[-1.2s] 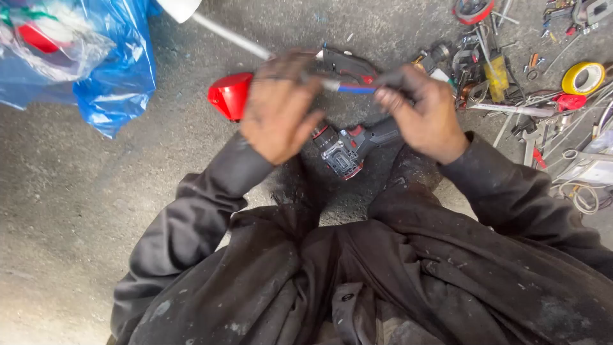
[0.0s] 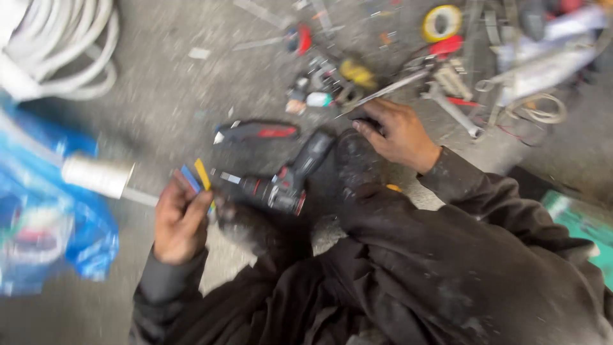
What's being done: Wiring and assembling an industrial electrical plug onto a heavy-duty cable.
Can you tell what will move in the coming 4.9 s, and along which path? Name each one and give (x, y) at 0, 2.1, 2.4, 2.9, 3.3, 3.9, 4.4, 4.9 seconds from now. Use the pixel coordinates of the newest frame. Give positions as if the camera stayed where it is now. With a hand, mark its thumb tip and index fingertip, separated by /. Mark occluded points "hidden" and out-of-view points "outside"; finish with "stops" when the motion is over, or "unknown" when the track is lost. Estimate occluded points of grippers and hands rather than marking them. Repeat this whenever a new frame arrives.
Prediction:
grey cable with coloured wire ends: (177, 206) (176, 196) (164, 190) (197, 186) (186, 201) (172, 208) (176, 208) (171, 206)
white plug housing: (98, 176) (115, 136) (116, 151) (104, 162) (82, 176) (86, 183) (94, 181) (104, 183)
yellow-handled wire stripper: hidden hidden outside (256, 106) (244, 124) (260, 144) (212, 187) (220, 208)
left hand: (208, 194)/(208, 182) (208, 179)/(212, 180) (189, 189)/(198, 177) (231, 157)/(238, 134) (233, 184)/(230, 189) (220, 197)/(209, 200) (219, 205)/(220, 195) (222, 221)/(228, 210)
right hand: (354, 127)/(363, 117) outside outside (326, 116)/(322, 134) (270, 182)/(257, 168) (274, 185)/(262, 161) (256, 212)/(224, 159) (288, 196)/(217, 167)

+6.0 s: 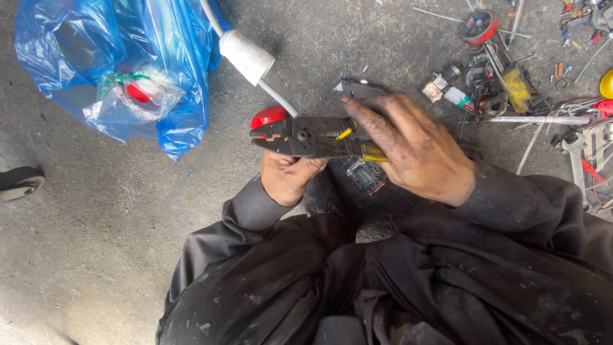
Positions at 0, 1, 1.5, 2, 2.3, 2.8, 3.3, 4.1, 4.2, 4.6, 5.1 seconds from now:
grey cable with coloured wire ends: (292, 113) (307, 169) (304, 173) (308, 175) (302, 185) (245, 109) (276, 113) (281, 127) (277, 125) (291, 128) (294, 128)
white plug housing: (246, 57) (256, 50) (256, 53) (253, 66) (251, 68) (214, 74) (240, 62) (233, 67) (231, 66) (243, 64) (245, 66)
yellow-handled wire stripper: (328, 138) (383, 212) (393, 205) (382, 214) (392, 222) (454, 163) (434, 128) (361, 117) (345, 130) (323, 148) (325, 153)
left hand: (323, 156)/(329, 143) (358, 216)/(359, 208) (369, 217)/(376, 208) (356, 215)/(353, 210) (364, 229)/(348, 223) (266, 140)/(271, 127) (306, 153)/(302, 137) (324, 156)/(310, 152) (324, 155)/(312, 145) (318, 169)/(318, 141) (322, 170)/(324, 152)
right hand: (376, 157)/(346, 100) (393, 240)/(379, 189) (399, 233)/(389, 189) (379, 235)/(373, 193) (385, 248)/(387, 214) (445, 199)/(431, 166) (415, 179)/(397, 160) (358, 152)/(354, 115) (353, 156)/(351, 110) (377, 162)/(350, 98) (368, 166)/(346, 111)

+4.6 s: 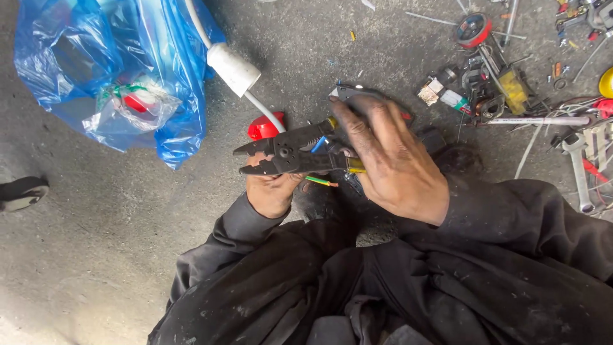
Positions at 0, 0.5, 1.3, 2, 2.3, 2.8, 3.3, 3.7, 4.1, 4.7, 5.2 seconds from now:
grey cable with coloured wire ends: (282, 130) (285, 130) (293, 163) (263, 147) (260, 139) (262, 136) (276, 154) (277, 155) (277, 158) (277, 180) (222, 182)
white plug housing: (234, 68) (236, 70) (235, 71) (215, 78) (213, 77) (219, 71) (226, 75) (226, 74) (226, 75) (222, 75) (176, 71)
yellow-handled wire stripper: (311, 149) (314, 154) (335, 206) (439, 178) (446, 156) (306, 158) (297, 176) (302, 173) (302, 176) (319, 220) outside
left hand: (309, 169)/(309, 143) (313, 170)/(315, 154) (332, 199)/(319, 191) (289, 173)/(306, 155) (284, 165)/(292, 162) (308, 182)/(314, 173) (310, 188)/(317, 170) (313, 188)/(321, 172) (314, 190)/(322, 174) (328, 223)/(337, 206) (280, 196)/(281, 200)
right hand: (365, 161)/(336, 100) (356, 166)/(333, 112) (352, 210)/(335, 173) (430, 209)/(419, 180) (423, 199)/(399, 157) (344, 178)/(322, 116) (347, 173)/(314, 131) (345, 181)/(314, 135) (347, 184)/(313, 139) (341, 233)/(320, 196) (527, 132)/(526, 102)

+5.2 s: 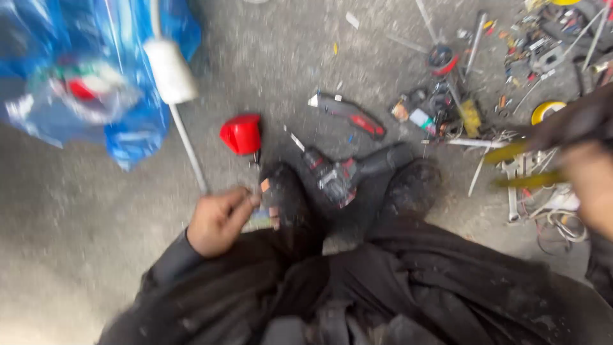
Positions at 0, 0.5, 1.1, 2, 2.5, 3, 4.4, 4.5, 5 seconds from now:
grey cable with coloured wire ends: (204, 190) (258, 149) (268, 167) (305, 154) (294, 138) (332, 156) (311, 125) (281, 127) (376, 141)
white plug housing: (170, 71) (212, 78) (212, 78) (233, 86) (232, 89) hidden (184, 74) (154, 64) (245, 102)
red industrial plug body: (241, 134) (241, 134) (241, 134) (241, 134) (241, 134) (256, 136) outside outside (64, 171)
yellow-handled wire stripper: (556, 139) (379, 67) (384, 88) stops
small black cable clamp: (256, 161) (256, 161) (256, 161) (256, 161) (263, 165) (268, 168) (179, 129) (146, 132) (190, 251)
left hand: (264, 208)/(264, 212) (308, 162)/(314, 158) (325, 184)/(329, 169) (341, 174)/(339, 171) (299, 156)/(303, 156) (268, 144)/(237, 121) outside outside outside/(70, 129)
right hand: (486, 164)/(485, 139) (370, 86)/(376, 52) (345, 173)/(357, 168) (374, 174)/(371, 140) (321, 183)/(318, 162) (359, 173)/(359, 163) (330, 117)/(324, 89) (305, 128)/(305, 82) (389, 126)/(398, 92)

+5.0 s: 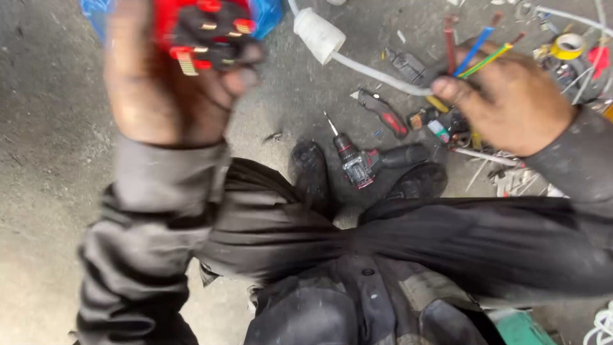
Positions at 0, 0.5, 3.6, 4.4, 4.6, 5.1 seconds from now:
grey cable with coloured wire ends: (423, 92) (375, 121) hidden (370, 89) stops
white plug housing: (318, 35) (285, 27) hidden hidden (266, 26) (266, 26)
red industrial plug body: (203, 31) (183, 28) outside outside outside outside
cordless drill: (364, 163) (364, 163) hidden outside (563, 63) (521, 42)
left hand: outside (136, 3)/(215, 7) outside outside outside outside
right hand: (443, 77)/(452, 53) (382, 146)/(390, 131) unknown

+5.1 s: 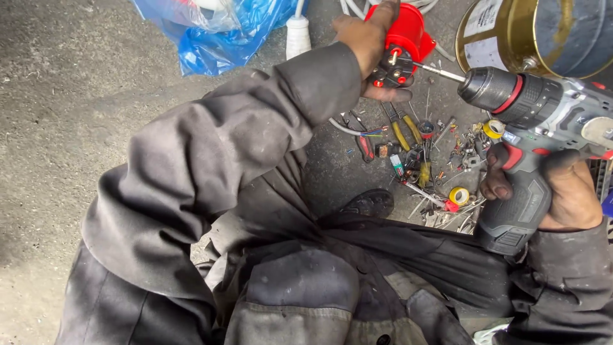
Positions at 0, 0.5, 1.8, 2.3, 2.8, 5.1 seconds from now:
red industrial plug body: (402, 40) (402, 42) (416, 0) outside (403, 27) (442, 7)
cordless drill: (546, 129) (551, 131) hidden hidden (524, 184) hidden
left hand: outside/(364, 22) outside/(392, 36) outside outside outside outside

